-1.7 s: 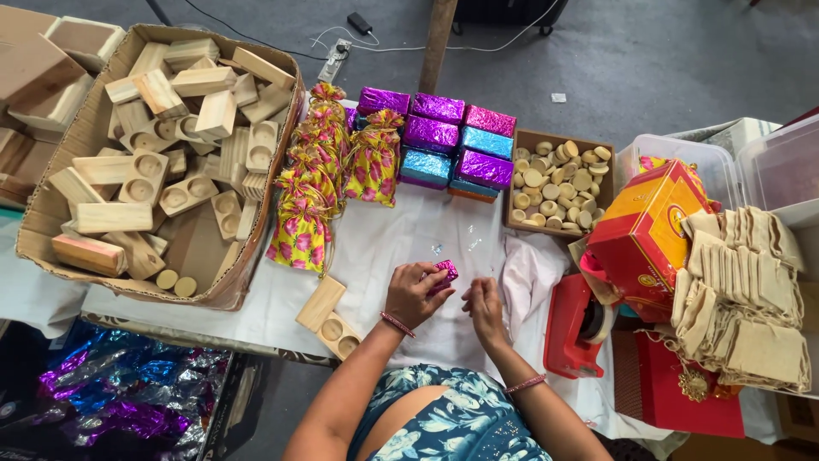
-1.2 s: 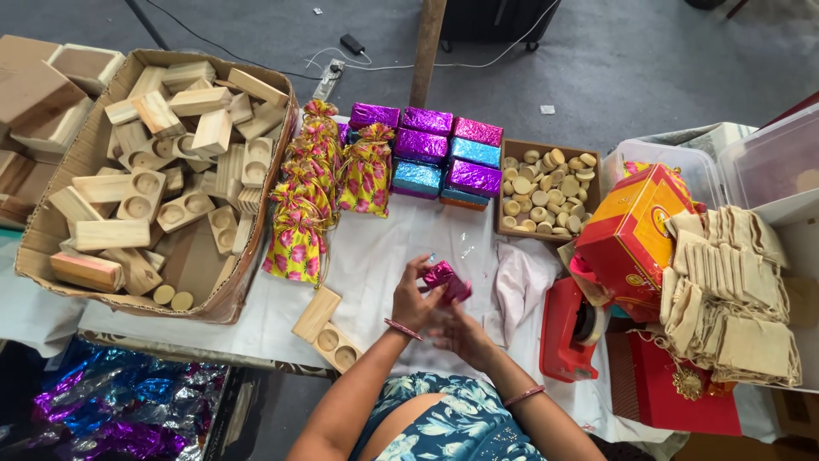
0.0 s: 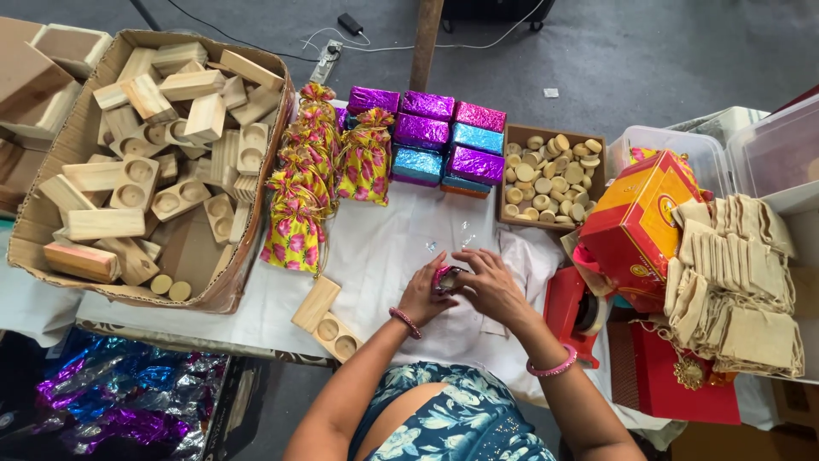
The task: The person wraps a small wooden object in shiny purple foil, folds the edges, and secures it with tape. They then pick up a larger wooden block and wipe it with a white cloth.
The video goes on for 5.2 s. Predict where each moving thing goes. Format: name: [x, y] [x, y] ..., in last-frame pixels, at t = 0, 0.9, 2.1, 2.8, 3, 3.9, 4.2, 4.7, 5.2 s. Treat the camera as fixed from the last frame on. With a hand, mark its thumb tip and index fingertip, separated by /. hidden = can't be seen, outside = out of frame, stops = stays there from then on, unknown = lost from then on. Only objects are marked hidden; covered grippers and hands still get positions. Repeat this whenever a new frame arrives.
purple foil-wrapped box: [445, 280] [453, 281] [452, 275] [453, 278] [451, 280] [450, 280] [452, 283] [447, 267] [450, 264]
left hand: [454, 307]/[445, 255] [462, 295]/[440, 248] [448, 289]/[445, 275] [452, 282]/[438, 259] [447, 283]/[445, 255] [445, 281]/[453, 271] [450, 297]/[450, 280] [443, 278]/[446, 268] [446, 274]/[456, 258]
right hand: [457, 293]/[457, 285] [454, 274]/[455, 252] [460, 291]/[462, 275] [462, 280]/[458, 274] [461, 268]/[457, 270] [455, 294]/[454, 277] [463, 293]/[457, 287] [601, 354]/[600, 347] [598, 360]/[590, 360]

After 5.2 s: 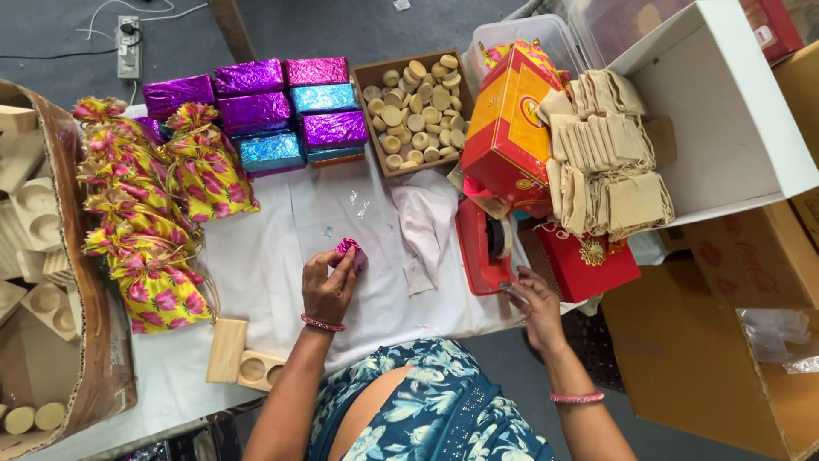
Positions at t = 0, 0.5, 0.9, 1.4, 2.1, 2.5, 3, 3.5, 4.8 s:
purple foil-wrapped box: [349, 256] [351, 254] [357, 263] [350, 264] [351, 268] [361, 264] [344, 264] [283, 144] [268, 142]
wooden two-hole block with swivel lid: [6, 173] [6, 173] [6, 173] [6, 173] [6, 173] [6, 173] [6, 173] [6, 173] outside
left hand: [350, 267]/[352, 248] [353, 268]/[355, 249] [363, 275]/[345, 251] [361, 280]/[354, 254] [333, 250]/[324, 246] [333, 249]/[330, 235] [318, 256]/[313, 244] [301, 279]/[302, 270] outside
right hand: [520, 284]/[514, 286] [492, 324]/[495, 327] [379, 269]/[379, 238] [373, 274]/[380, 238] [366, 296]/[360, 268] [378, 241]/[374, 234] [359, 287]/[346, 251] [304, 163]/[296, 130] unknown

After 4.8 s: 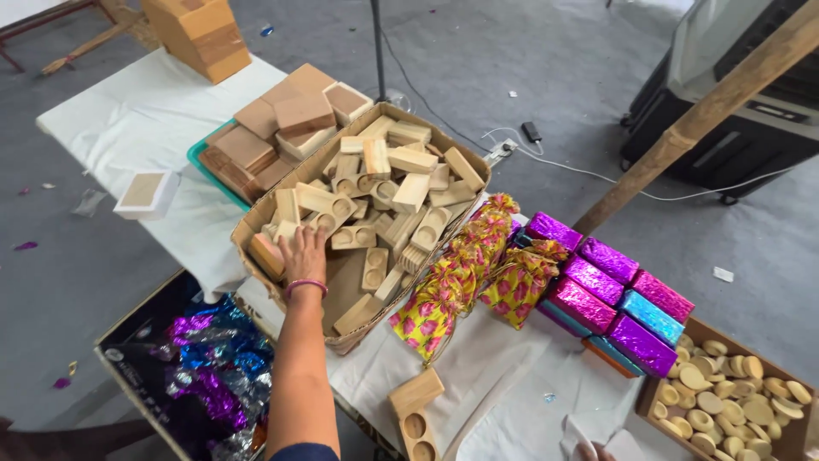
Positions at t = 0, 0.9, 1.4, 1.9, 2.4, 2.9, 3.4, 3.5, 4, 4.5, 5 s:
wooden two-hole block with swivel lid: [315, 225] [531, 354] [559, 410] [575, 409] [562, 417] [553, 411] [574, 418] [575, 432] [570, 428] [562, 413] [582, 435]
white cloth: hidden [552, 424] [568, 460] outside outside outside [568, 456] outside outside [565, 450] outside
left hand: [314, 251]/[320, 224] [495, 317]/[520, 329] [544, 385]/[553, 387] [542, 394]/[530, 377] [536, 388]/[554, 395] [530, 382]/[545, 374] [541, 384]/[557, 384] [553, 401]/[565, 390] [550, 398]/[566, 387] [530, 370]/[560, 375] [550, 408]/[572, 404]

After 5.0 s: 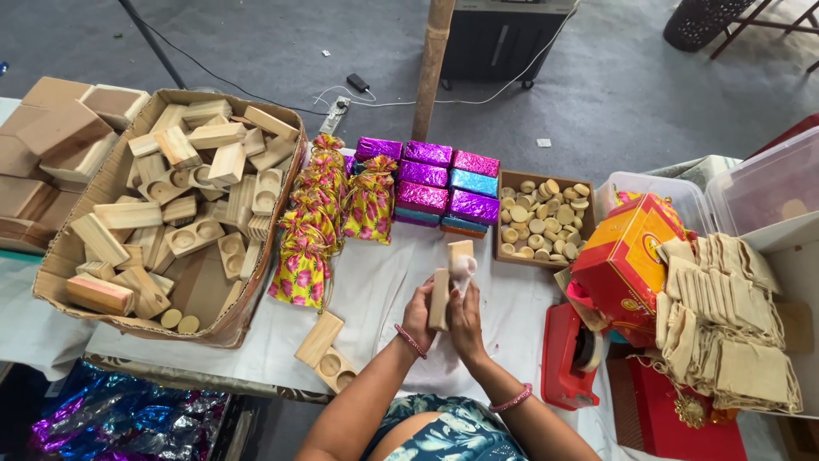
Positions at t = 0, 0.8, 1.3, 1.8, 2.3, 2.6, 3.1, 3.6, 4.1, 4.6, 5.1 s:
wooden two-hole block with swivel lid: [448, 282] [426, 266] [451, 313] [437, 278] [429, 281] [403, 264] [423, 260] [420, 260] [416, 257] [414, 261] [431, 273]
white cloth: [454, 314] [456, 321] [475, 262] [454, 295] [453, 300] [438, 324] [435, 323] [436, 306] [419, 314] [430, 335] [445, 322]
left hand: [429, 281]/[445, 270] [419, 278]/[420, 258] [459, 315]/[459, 282] [436, 284]/[439, 269] [430, 278]/[436, 273] [408, 265]/[408, 254] [425, 276]/[424, 261] [415, 271]/[412, 255] [405, 268]/[416, 257] [414, 268]/[419, 261] [438, 286]/[430, 270]
right hand: [455, 295]/[456, 276] [466, 309]/[458, 297] [444, 298]/[452, 257] [460, 299]/[461, 278] [455, 300]/[454, 286] [447, 310]/[443, 298] [431, 298]/[434, 288] [433, 328]/[431, 304] [434, 338]/[418, 322] [444, 321]/[447, 291] [436, 305]/[450, 278]

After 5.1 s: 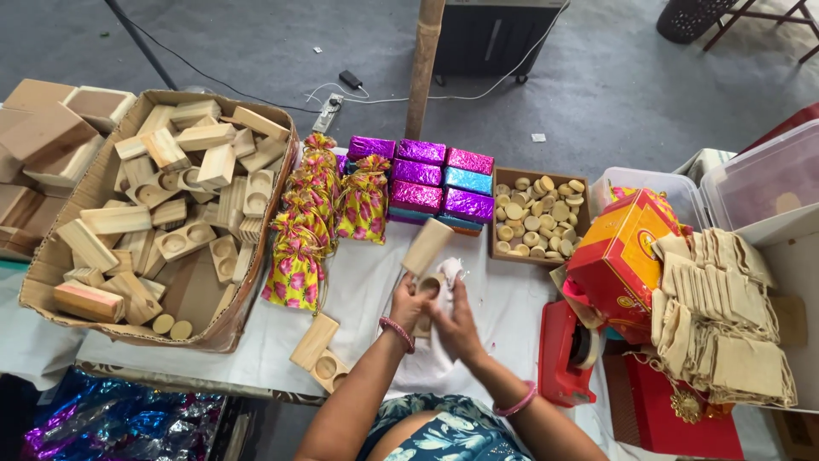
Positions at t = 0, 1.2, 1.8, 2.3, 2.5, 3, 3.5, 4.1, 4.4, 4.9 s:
wooden two-hole block with swivel lid: [426, 271] [412, 269] [423, 252] [432, 262] [428, 263] [438, 282] [440, 274] [439, 257] [446, 287] [450, 312]
white cloth: [440, 320] [452, 305] [422, 291] [431, 344] [428, 349] [448, 328] [455, 311] [438, 300] [472, 262] [495, 245]
left hand: [432, 284]/[425, 268] [400, 272]/[423, 267] [407, 264]/[426, 262] [408, 265]/[422, 252] [405, 264]/[418, 256] [418, 280]/[437, 281] [421, 286]/[423, 273] [418, 274]/[445, 278] [433, 289]/[447, 280] [437, 295]/[462, 304]
right hand: [431, 304]/[445, 276] [431, 297]/[446, 286] [417, 313]/[416, 293] [440, 317]/[431, 307] [436, 320]/[430, 309] [445, 278]/[438, 276] [448, 286]/[447, 277] [423, 328]/[438, 291] [446, 283]/[468, 256] [476, 272]/[476, 256]

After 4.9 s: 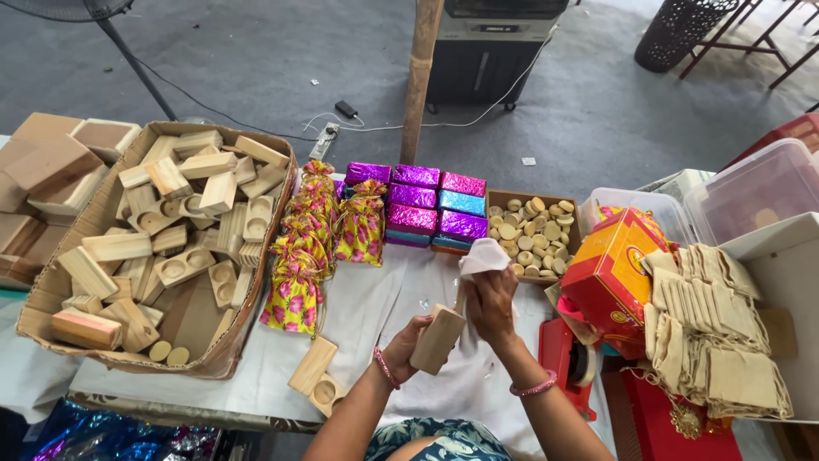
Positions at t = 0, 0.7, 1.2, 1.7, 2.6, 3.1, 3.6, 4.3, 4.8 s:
wooden two-hole block with swivel lid: [442, 330] [465, 275] [441, 277] [436, 282] [419, 284] [415, 290] [439, 351] [437, 290] [427, 288]
white cloth: [482, 262] [453, 283] [446, 298] [442, 345] [431, 336] [422, 337] [459, 290] [437, 352] [430, 346]
left hand: [428, 314]/[453, 322] [429, 303]/[451, 297] [409, 291]/[429, 287] [413, 296]/[424, 283] [408, 290]/[425, 289] [404, 291]/[411, 282] [442, 328]/[453, 312] [424, 306]/[427, 287] [417, 304]/[426, 297]
right hand: [466, 290]/[465, 274] [428, 319]/[439, 285] [430, 330]/[443, 297] [434, 314]/[431, 304] [426, 311]/[426, 306] [413, 350]/[418, 335] [444, 282]/[460, 254] [436, 323]/[434, 314] [435, 319]/[434, 314]

